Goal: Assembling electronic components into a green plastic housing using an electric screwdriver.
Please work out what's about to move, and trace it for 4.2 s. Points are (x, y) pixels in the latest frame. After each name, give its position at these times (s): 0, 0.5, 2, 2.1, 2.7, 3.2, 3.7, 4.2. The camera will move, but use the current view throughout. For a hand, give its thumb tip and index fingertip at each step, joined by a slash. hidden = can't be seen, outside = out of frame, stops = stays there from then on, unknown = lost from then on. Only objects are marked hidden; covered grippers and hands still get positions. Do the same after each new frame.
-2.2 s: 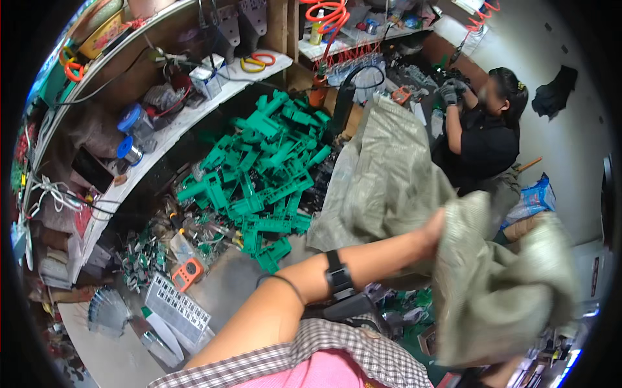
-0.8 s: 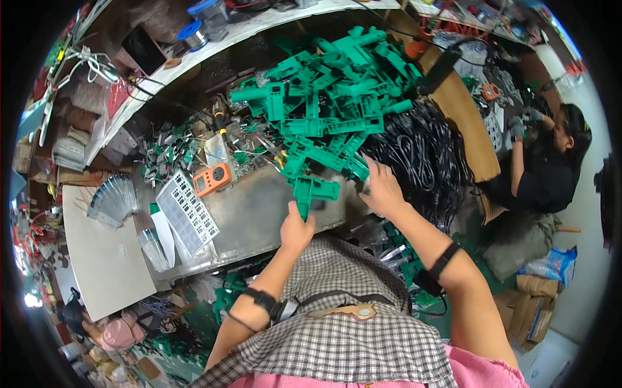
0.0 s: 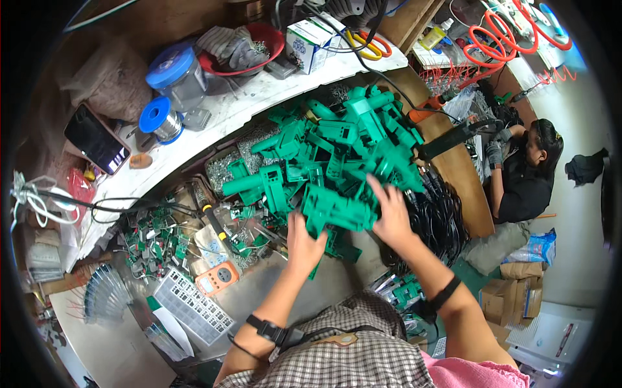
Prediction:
pile of green plastic housings: (340, 155) (352, 154) (362, 148) (369, 150) (370, 137) stops
green plastic housing half: hidden (329, 240) (329, 240) (329, 240) (285, 229) (310, 165) hidden hidden
green plastic housing half: hidden (369, 209) (369, 209) (369, 209) (350, 231) (345, 241) (335, 239) (357, 219)
left hand: (322, 231)/(305, 209) (298, 127)/(290, 100) (324, 100)/(292, 77) (319, 119)/(294, 93) (297, 265)/(276, 247) (319, 200)/(299, 182) (322, 218)/(308, 189) (321, 378)/(313, 380)
right hand: (369, 216)/(370, 177) (366, 117)/(383, 82) (363, 106)/(383, 76) (364, 116)/(373, 85) (363, 250)/(356, 227) (364, 265)/(360, 242) (356, 259)/(344, 239) (374, 236)/(362, 220)

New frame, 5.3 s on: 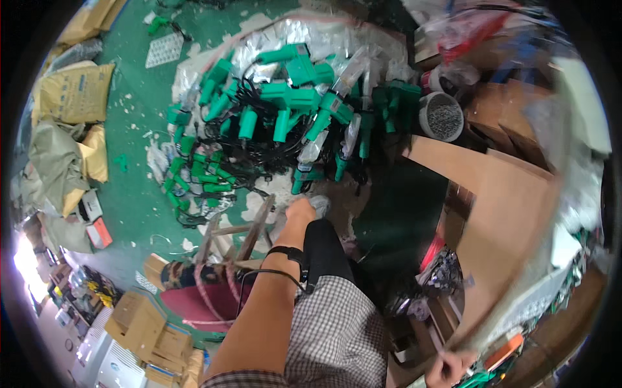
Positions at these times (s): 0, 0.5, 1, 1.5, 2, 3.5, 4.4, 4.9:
assembled green tool with cord: (307, 167) (307, 174) (354, 130) (345, 70) stops
assembled green tool with cord: (345, 155) (345, 155) (345, 155) (345, 155) (349, 163) (204, 73) (232, 64) hidden
wooden stool with maroon cushion: (209, 291) (209, 291) (209, 291) (209, 291) (209, 291) (209, 291) (225, 287) (225, 281)
left hand: (312, 204)/(304, 197) (309, 190)/(301, 189) (353, 159)/(336, 145) (353, 164)/(345, 146) (347, 191)/(338, 175) (219, 92)/(199, 87) (285, 312)/(293, 296) (294, 330)/(309, 313)
right hand: (443, 355)/(442, 354) (431, 355)/(442, 342) (430, 359)/(433, 357) unknown

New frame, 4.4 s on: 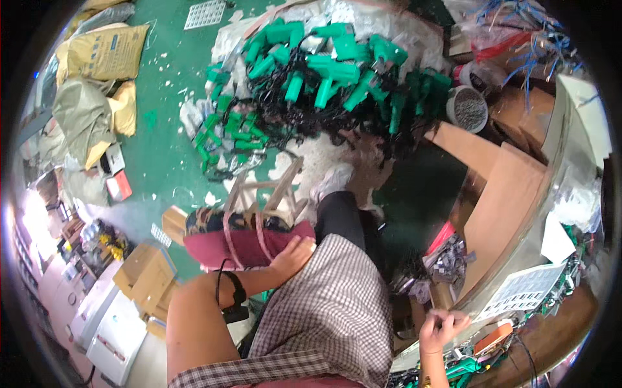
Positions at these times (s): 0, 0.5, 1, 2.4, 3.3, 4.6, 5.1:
wooden stool with maroon cushion: (248, 238) (255, 241) (253, 245) (372, 243) hidden hidden hidden
left hand: (302, 265)/(312, 250) (306, 286)/(322, 271) (320, 271)/(320, 261) (392, 214)/(387, 193) (400, 347)/(395, 343) (418, 212)/(415, 201) (365, 146)/(366, 131)
right hand: (435, 314)/(433, 316) (430, 310)/(428, 310) (426, 316)/(426, 317) (423, 317)/(427, 314) (334, 351)/(322, 342) (335, 287)/(331, 285) (321, 305)/(319, 303)

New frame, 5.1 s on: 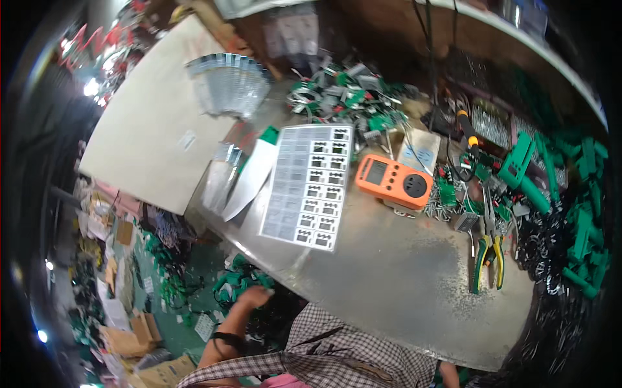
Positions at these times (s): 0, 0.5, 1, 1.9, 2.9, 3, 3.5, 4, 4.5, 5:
green housing with display cutout: (520, 170) (520, 170) (520, 170) (520, 170) (520, 170) (520, 170) (520, 170) (434, 287) (365, 258) (417, 286)
wrapped metal heating plate with red wires: (220, 177) (220, 177) (229, 165) (236, 158) (402, 302) (404, 299) (392, 302) (406, 306) (424, 311) (424, 311)
black plastic ring: hidden hidden hidden hidden (483, 316) (465, 328) (423, 313) stops
small bunch of long screws: hidden hidden hidden hidden hidden hidden hidden hidden (521, 262) (518, 248)
left hand: (270, 298)/(268, 293) (175, 169)/(168, 156) (232, 171)/(214, 156) (248, 188)/(222, 157) (430, 323)/(441, 316) (432, 325)/(443, 319) (415, 338)/(449, 308) (427, 294)/(437, 223) (380, 267)/(361, 207) (412, 287)/(420, 223)
right hand: (427, 374)/(428, 374) outside unknown

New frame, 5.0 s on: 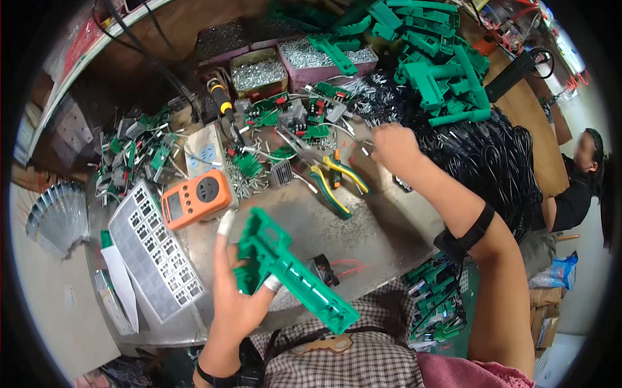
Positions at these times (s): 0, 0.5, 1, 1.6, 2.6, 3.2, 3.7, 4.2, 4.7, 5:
green housing with display cutout: (282, 264) (337, 247) (326, 251) (330, 246) (329, 234) (336, 240) (334, 254) (321, 254) (322, 250) (333, 258)
wrapped metal heating plate with red wires: (290, 291) (290, 291) (290, 291) hidden (274, 276) (302, 283) (296, 289) (290, 294) stops
black plastic ring: (324, 271) (324, 271) (324, 271) hidden (307, 257) hidden hidden hidden hidden hidden
small bunch of long screws: (367, 145) (375, 235) (353, 266) (335, 267) hidden hidden hidden hidden hidden hidden
left hand: (275, 270)/(228, 219) (323, 278)/(328, 257) (300, 266)/(308, 247) (300, 255)/(318, 243) (317, 278)/(290, 235) (321, 235)/(317, 230) (322, 243)/(318, 241) (315, 239)/(311, 237) (311, 232)/(307, 233) (315, 247)/(312, 244)
right hand: (379, 150)/(384, 144) (370, 242)/(368, 225) (355, 266)/(353, 255) (367, 272)/(381, 205) (353, 237)/(335, 219) (434, 194)/(420, 188) (532, 110)/(534, 99) (547, 161)/(540, 161) (518, 103)/(520, 93) (503, 75)/(530, 70)

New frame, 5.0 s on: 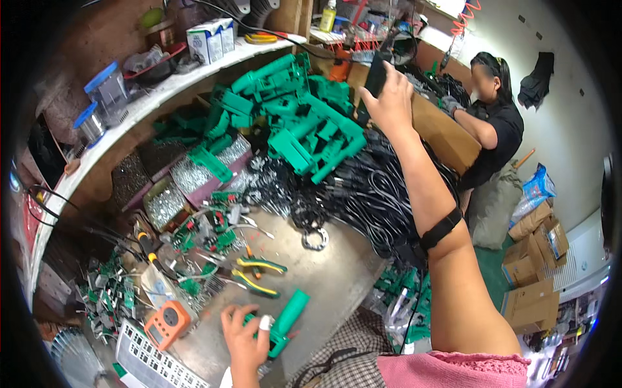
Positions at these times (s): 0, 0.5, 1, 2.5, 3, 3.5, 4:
green housing with display cutout: (280, 328) (285, 330) (280, 327) (296, 319) (294, 318) (286, 314) (284, 326)
wrapped metal heating plate with red wires: (254, 367) (252, 369) (251, 371) (248, 372) (240, 370) (239, 368) (258, 375)
dark electric screwdriver: (373, 85) (387, 68) (399, 203) (339, 280) (340, 285) (343, 284) (332, 271)
left hand: (265, 325)/(262, 323) (269, 326)/(267, 324) (263, 321)/(262, 317) (267, 312)/(265, 315) (267, 312)/(265, 311) (264, 311)/(262, 309) (251, 313)/(252, 307)
right hand: (363, 88)/(388, 63) (376, 60)/(393, 55) (404, 181)/(368, 151) (362, 239)/(339, 242) (365, 248)/(348, 255) (371, 256)/(355, 261) (349, 228)/(318, 224)

